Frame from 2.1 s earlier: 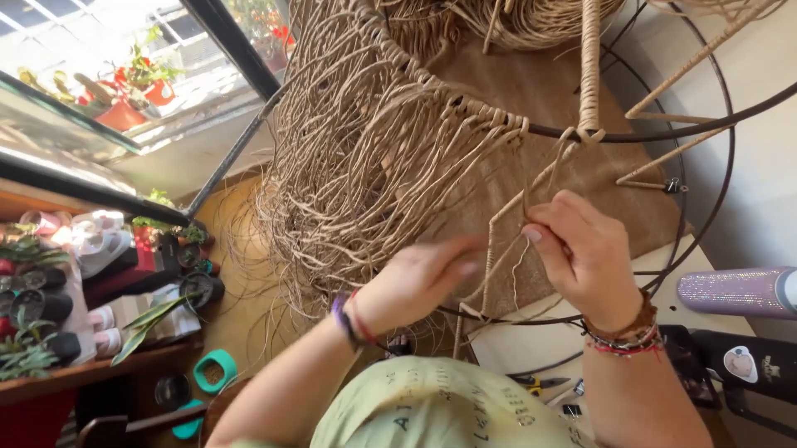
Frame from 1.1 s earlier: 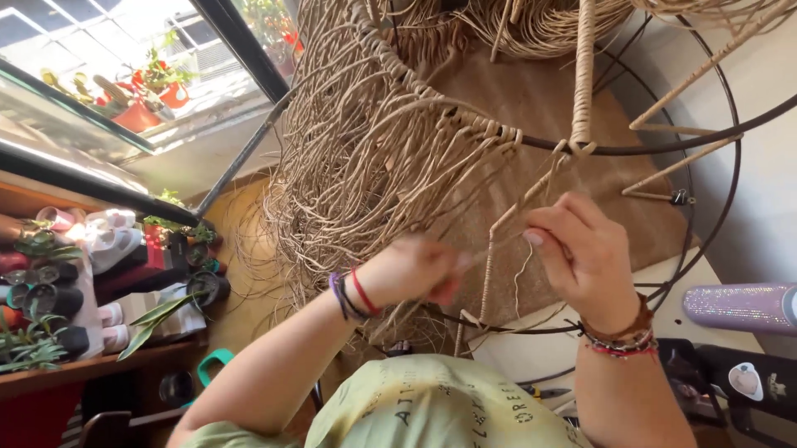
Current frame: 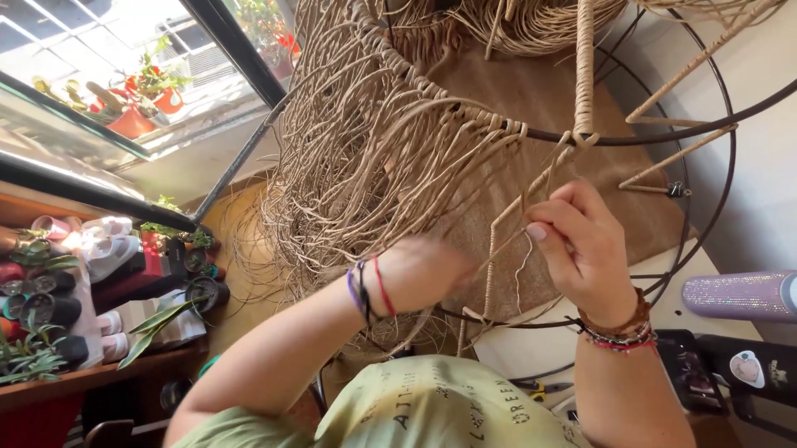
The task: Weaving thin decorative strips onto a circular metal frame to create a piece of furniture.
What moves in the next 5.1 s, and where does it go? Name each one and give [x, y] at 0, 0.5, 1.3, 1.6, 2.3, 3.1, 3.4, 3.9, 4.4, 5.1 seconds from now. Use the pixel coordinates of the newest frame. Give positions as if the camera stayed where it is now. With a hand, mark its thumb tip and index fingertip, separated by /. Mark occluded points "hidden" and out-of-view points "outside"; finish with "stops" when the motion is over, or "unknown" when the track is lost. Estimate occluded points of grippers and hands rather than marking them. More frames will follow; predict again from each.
tan paper cord strand: [501, 250] [498, 256] [517, 228] [504, 258] [506, 242] [500, 252] [500, 250] [514, 228] [544, 204] [532, 105]
left hand: [457, 283]/[455, 279] [486, 277]/[475, 275] [512, 252]/[532, 243] [490, 279]/[492, 278] [515, 275]/[511, 274] [471, 308]/[450, 310] [471, 297]/[455, 309] [516, 265]/[517, 231] [533, 206]/[520, 198] [530, 38]/[533, 61]
right hand: [533, 218]/[528, 221] [525, 225]/[524, 228] [524, 232]/[521, 239] [532, 231]/[528, 240] [526, 227]/[524, 228] [533, 229]/[529, 240] [537, 225]/[533, 236] [521, 232]/[515, 239] [547, 253]/[543, 235] [542, 246]/[521, 233]

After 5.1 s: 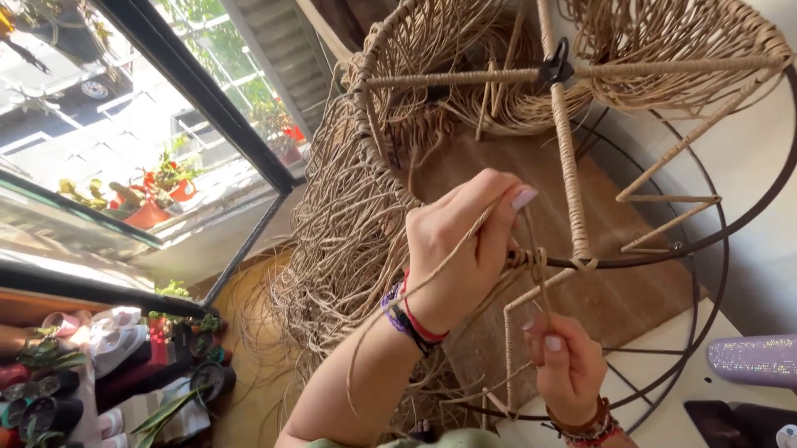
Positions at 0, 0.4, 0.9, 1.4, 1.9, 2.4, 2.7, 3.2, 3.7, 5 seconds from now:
tan paper cord strand: [526, 218] [525, 208] [536, 323] [504, 364] [483, 379] [460, 390] hidden hidden hidden hidden
left hand: [519, 190]/[523, 204] [524, 176]/[522, 187] [520, 365]/[521, 351] [554, 253]/[550, 218] [576, 292]/[560, 248] [525, 262]/[576, 204] [537, 446]/[580, 431] outside outside outside
right hand: [552, 338]/[530, 323] [555, 340]/[533, 329] [537, 348]/[505, 317] [513, 337]/[503, 358] [483, 351]/[479, 374] [452, 404]/[453, 359] [511, 433]/[528, 387] outside outside outside

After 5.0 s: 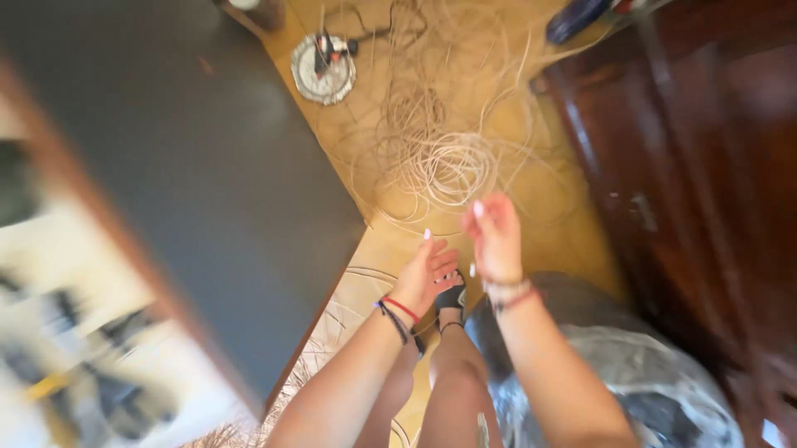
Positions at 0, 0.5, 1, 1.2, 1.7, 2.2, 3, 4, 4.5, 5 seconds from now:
left hand: [428, 233]/[444, 241] [453, 244]/[509, 255] outside unknown
right hand: [478, 207]/[484, 199] outside unknown

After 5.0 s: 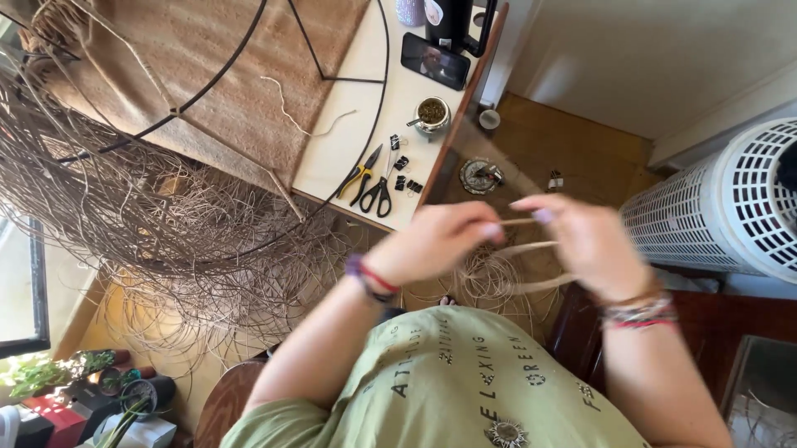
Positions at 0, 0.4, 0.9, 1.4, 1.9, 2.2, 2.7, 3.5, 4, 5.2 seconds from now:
tan paper cord strand: [518, 223] [504, 217] [503, 219] [501, 233] [448, 234] [395, 260] [343, 294] [323, 293] [305, 297] [291, 309]
left hand: [494, 229]/[500, 238] [506, 228]/[502, 247] [506, 232]/[506, 246] [482, 237]/[484, 248] [409, 244]/[410, 253] [365, 258]/[363, 274] [317, 297]/[312, 303] [263, 276]/[267, 265] [242, 260]/[245, 214] [290, 320]/[284, 269]
right hand: [542, 212]/[517, 209] [516, 222]/[493, 201] [519, 218]/[494, 207] [526, 225]/[501, 223] [503, 227]/[477, 223] [438, 241]/[413, 218] [382, 293]/[358, 272] [370, 319]/[355, 310] [349, 325]/[334, 319] [308, 305]/[306, 304]

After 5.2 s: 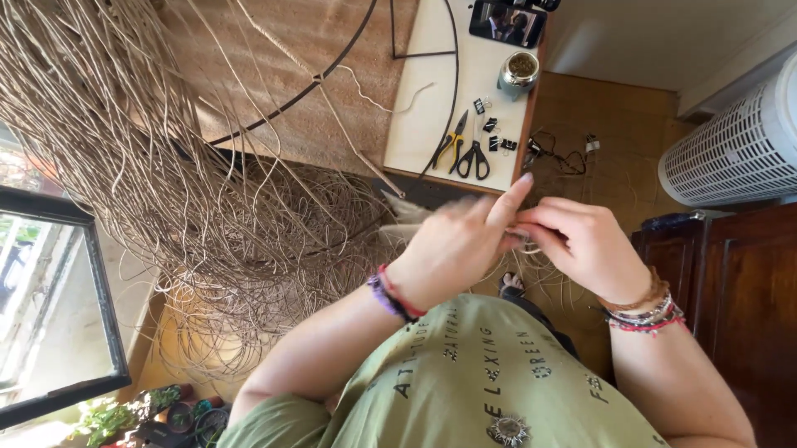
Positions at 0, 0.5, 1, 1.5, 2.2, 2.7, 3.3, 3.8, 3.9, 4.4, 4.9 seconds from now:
tan paper cord strand: [513, 229] [558, 190] [556, 196] [614, 191] [707, 150] [697, 140] [680, 151] [689, 108] [707, 93] [713, 109] [718, 102]
left hand: [518, 238]/[524, 177] [379, 243]/[350, 190] [380, 226]/[383, 229] [582, 207]/[590, 199] [714, 208]/[711, 129] [665, 122]/[666, 145] [619, 134]/[622, 148] [656, 112]/[677, 114] [665, 109]/[688, 112] [690, 105]/[714, 110] [642, 120]/[660, 132]
right hand: [522, 227]/[517, 227] [624, 202]/[609, 193] [694, 184]/[683, 177] [647, 197]/[637, 189] [719, 147]/[707, 149] [724, 137]/[703, 136] [747, 91]/[743, 74] [731, 122]/[751, 135] [701, 143]/[712, 149] [695, 143]/[723, 145] [788, 108]/[791, 104]

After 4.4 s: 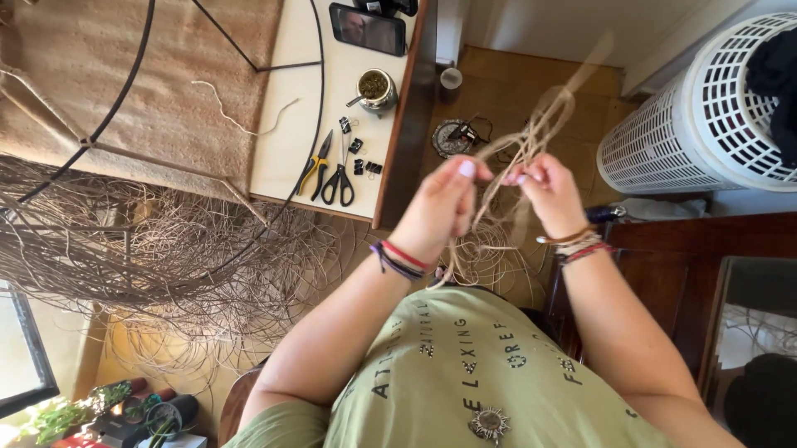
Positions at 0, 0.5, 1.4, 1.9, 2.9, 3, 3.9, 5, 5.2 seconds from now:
tan paper cord strand: [513, 159] [532, 145] [496, 179] [497, 197] [486, 179] [488, 183] [456, 190] [481, 188] [458, 187]
left hand: [464, 167]/[487, 174] [431, 177]/[448, 190] [411, 201]/[417, 204] [485, 199]/[485, 194] [446, 188]/[449, 191] [447, 191]/[450, 193] [447, 192]/[453, 192] [433, 177]/[434, 176] [426, 173]/[429, 175]
right hand: [521, 183]/[543, 188] [624, 140]/[625, 137] [539, 177]/[533, 176] [496, 185]/[492, 177] [531, 182]/[517, 157] [531, 171]/[525, 164] [496, 183]/[495, 153] [523, 176]/[518, 174] [516, 176]/[510, 150]

